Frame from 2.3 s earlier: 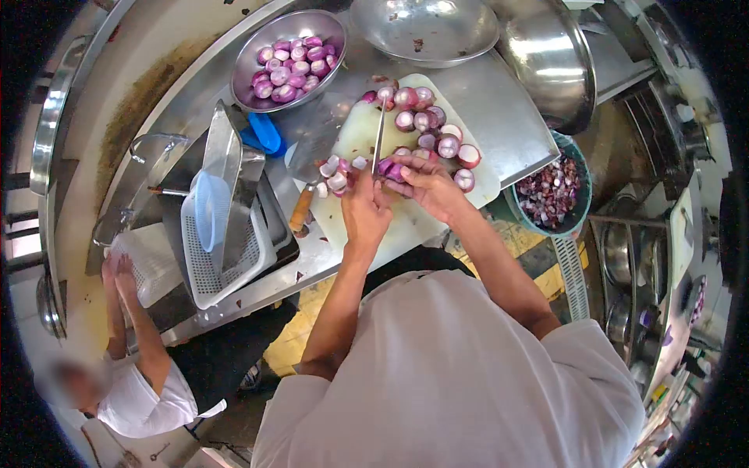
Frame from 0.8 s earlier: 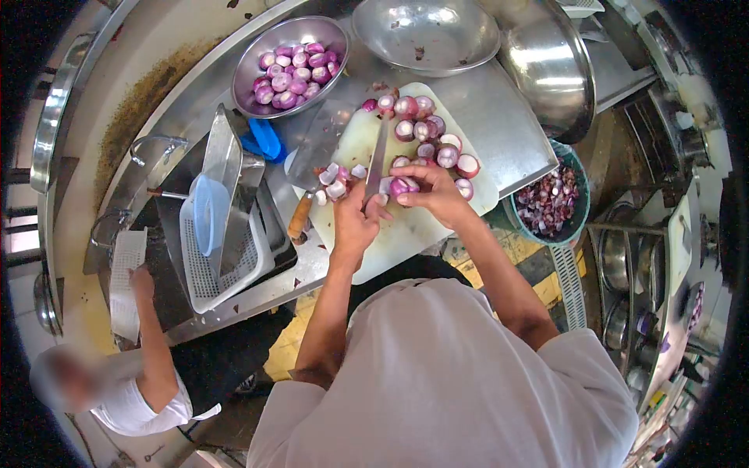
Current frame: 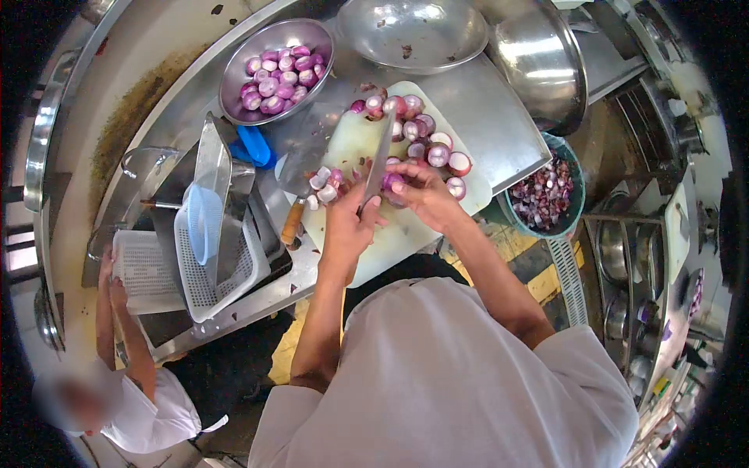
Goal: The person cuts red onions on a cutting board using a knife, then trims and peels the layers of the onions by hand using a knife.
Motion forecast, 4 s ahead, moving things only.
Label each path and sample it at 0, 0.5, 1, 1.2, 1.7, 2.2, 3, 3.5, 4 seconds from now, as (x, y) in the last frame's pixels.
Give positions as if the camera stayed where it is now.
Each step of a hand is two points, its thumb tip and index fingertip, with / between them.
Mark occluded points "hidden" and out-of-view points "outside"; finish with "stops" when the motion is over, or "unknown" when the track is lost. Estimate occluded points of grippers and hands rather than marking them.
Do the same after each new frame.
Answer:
pointed knife with wooden handle: (376, 173) (356, 167) (327, 185) (316, 192) (308, 203) (388, 179) (402, 171) (390, 166) (380, 157)
small red onion: (393, 184) (389, 184) (383, 161) (317, 58) hidden hidden hidden hidden hidden
large red onion: (393, 163) (393, 163) (393, 163) (393, 163) (395, 166) (415, 149) (412, 164) (407, 167) (403, 171)
left hand: (377, 201)/(381, 179) (360, 196)/(362, 190) (338, 204)/(338, 192) (327, 212)/(326, 201) (317, 226)/(317, 216) (382, 213)/(385, 199) (404, 202)/(402, 195) (386, 203)/(381, 173) (386, 190)/(379, 166)
right hand: (393, 185)/(386, 172) (397, 177)/(387, 170) (382, 142)/(376, 146) (325, 51)/(322, 46) (405, 175)/(400, 160) (432, 117)/(406, 124) (427, 138)/(414, 141) (429, 142)/(413, 144) (429, 146)/(414, 150)

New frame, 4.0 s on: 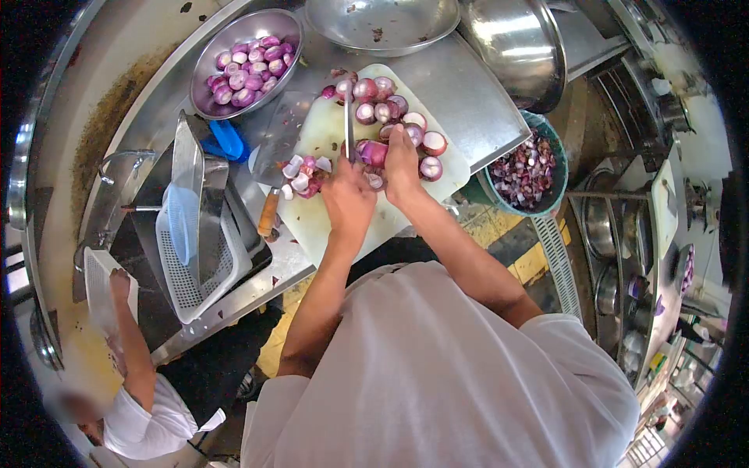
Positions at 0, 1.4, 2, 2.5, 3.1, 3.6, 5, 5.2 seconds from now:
pointed knife with wooden handle: (350, 140) (362, 157) (334, 145) (348, 160) (342, 155) (341, 165) (270, 194) (274, 206)
large red onion: (374, 153) (376, 159) (376, 164) (371, 166) (368, 172) (361, 172) (281, 39) (281, 39)
left hand: (358, 174)/(350, 150) (350, 187)/(351, 151) (335, 176)/(334, 165) (346, 185)/(341, 155) (344, 182)/(340, 174) (334, 189)/(334, 160) (283, 207)/(274, 188) (286, 222)/(277, 205)
right hand: (400, 127)/(385, 131) (382, 153)/(369, 145) (378, 167)/(366, 148) (375, 164)/(363, 150) (364, 177)/(361, 153) (362, 183)/(357, 156) (316, 81)/(315, 67) (363, 160)/(353, 148)

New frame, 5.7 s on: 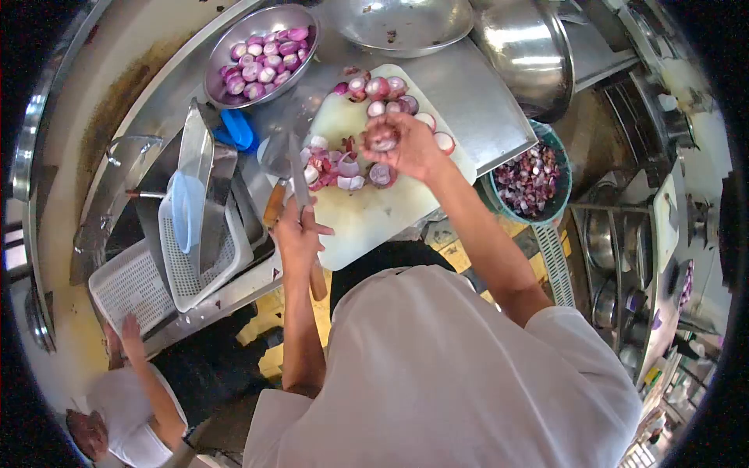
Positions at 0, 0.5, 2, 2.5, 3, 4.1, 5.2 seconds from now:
pointed knife with wooden handle: (300, 185) (385, 165) (336, 147) (316, 153) (367, 154) (280, 158) (380, 160)
red onion: (382, 137) (399, 140) (387, 168) (387, 170) (384, 166) (282, 43) hidden
red onion: (382, 174) (382, 174) (382, 174) (382, 174) (382, 174) (382, 174) (399, 134)
left hand: (308, 206)/(307, 193) (380, 196)/(378, 196) (346, 164)/(346, 157) (328, 173)/(330, 164) (362, 180)/(365, 156) (292, 173)/(289, 159) (373, 194)/(371, 186)
right hand: (392, 111)/(373, 125) (420, 114)/(403, 117) (387, 171)/(381, 154) (398, 164)/(381, 155) (390, 171)/(378, 152) (326, 62)/(324, 65) (421, 110)/(394, 117)

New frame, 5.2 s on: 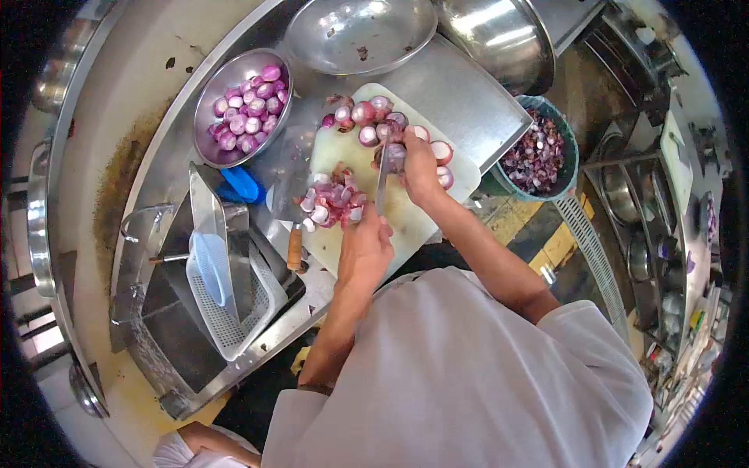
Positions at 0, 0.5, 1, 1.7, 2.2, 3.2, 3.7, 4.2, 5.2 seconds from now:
pointed knife with wooden handle: (382, 190) (383, 176) (381, 167) (361, 180) (345, 180) (370, 177) (356, 192) (320, 200) (327, 221)
red onion: (394, 157) (395, 170) (394, 176) (393, 191) (394, 199) (393, 188) (383, 193) (348, 173) hidden
dark red onion: (386, 131) (386, 131) (386, 131) (386, 131) (386, 131) (386, 131) (386, 131) (386, 131) (404, 138)
left hand: (383, 224)/(379, 217) (390, 206)/(385, 205) (384, 201)/(367, 172) (372, 200)/(371, 187) (351, 201)/(354, 191) (364, 216)/(364, 190) (356, 218)/(350, 192) (333, 224)/(317, 198) (336, 234)/(336, 220)
right hand: (409, 128)/(385, 141) (408, 141)/(387, 158) (411, 141)/(392, 159) (396, 155)/(381, 173) (402, 201)/(383, 185) (391, 205)/(381, 178) (391, 193)/(376, 178) (350, 160)/(343, 157) (415, 122)/(390, 133)

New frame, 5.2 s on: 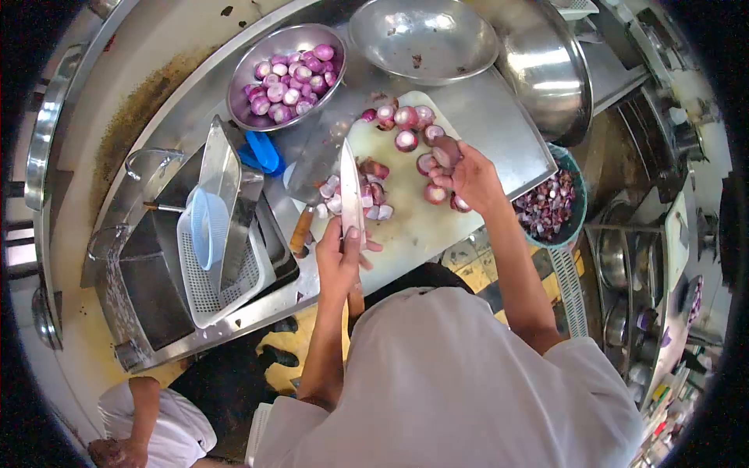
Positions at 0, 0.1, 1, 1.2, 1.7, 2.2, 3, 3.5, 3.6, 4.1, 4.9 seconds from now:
pointed knife with wooden handle: (351, 211) (359, 215) (450, 228) (447, 227) (470, 219) (440, 199) (397, 189) (400, 185) (405, 187) (379, 182) (399, 197)
dark red onion: (446, 152) (456, 171) (478, 231) (472, 225) (483, 192) (451, 185) (421, 193) (416, 195) (416, 198) (407, 203) (415, 204)
left hand: (358, 226)/(360, 213) (362, 232)/(364, 215) (386, 231)/(400, 238) (438, 232)/(441, 232) (461, 251)/(455, 231) (434, 238)/(429, 221) (393, 217)/(390, 200) (401, 212)/(401, 196) (403, 212)/(401, 196) (378, 211)/(375, 195) (388, 223)/(393, 197)
right hand: (461, 140)/(434, 143) (472, 160)/(446, 160) (468, 208)/(470, 221) (461, 205)/(454, 210) (496, 170)/(472, 175) (465, 164)/(443, 167) (439, 171)/(419, 179) (434, 170)/(408, 182) (434, 170)/(408, 183) (408, 202)/(407, 186) (418, 206)/(412, 190)

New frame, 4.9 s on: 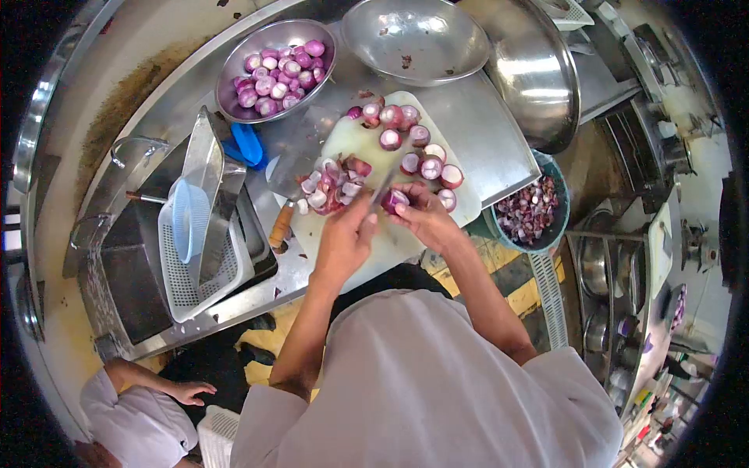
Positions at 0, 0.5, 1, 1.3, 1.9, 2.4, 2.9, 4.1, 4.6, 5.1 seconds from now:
pointed knife with wooden handle: (380, 194) (374, 183) (364, 177) (381, 189) (281, 191) (308, 205) (348, 197) (393, 186) (383, 190) (387, 180)
dark red onion: (396, 201) (397, 209) (402, 203) (397, 209) (296, 60) hidden hidden hidden hidden hidden
round red onion: (390, 139) (390, 139) (390, 139) (390, 139) (390, 139) (395, 132) (396, 167) (401, 188) (399, 196) (396, 195)
left hand: (368, 219)/(374, 193) (367, 216)/(368, 196) (354, 212)/(356, 184) (374, 223)/(380, 199) (299, 215)/(288, 198) (317, 224)/(311, 207) (349, 228)/(350, 209) (390, 220)/(381, 197) (377, 216)/(376, 187) (379, 215)/(382, 193)
right hand: (398, 204)/(394, 188) (402, 215)/(391, 194) (405, 206)/(391, 191) (400, 212)/(387, 195) (379, 85)/(363, 85) (383, 151)/(396, 130) (411, 143)/(398, 150) (421, 161)/(408, 162) (427, 166)/(406, 172) (421, 166)/(410, 168)

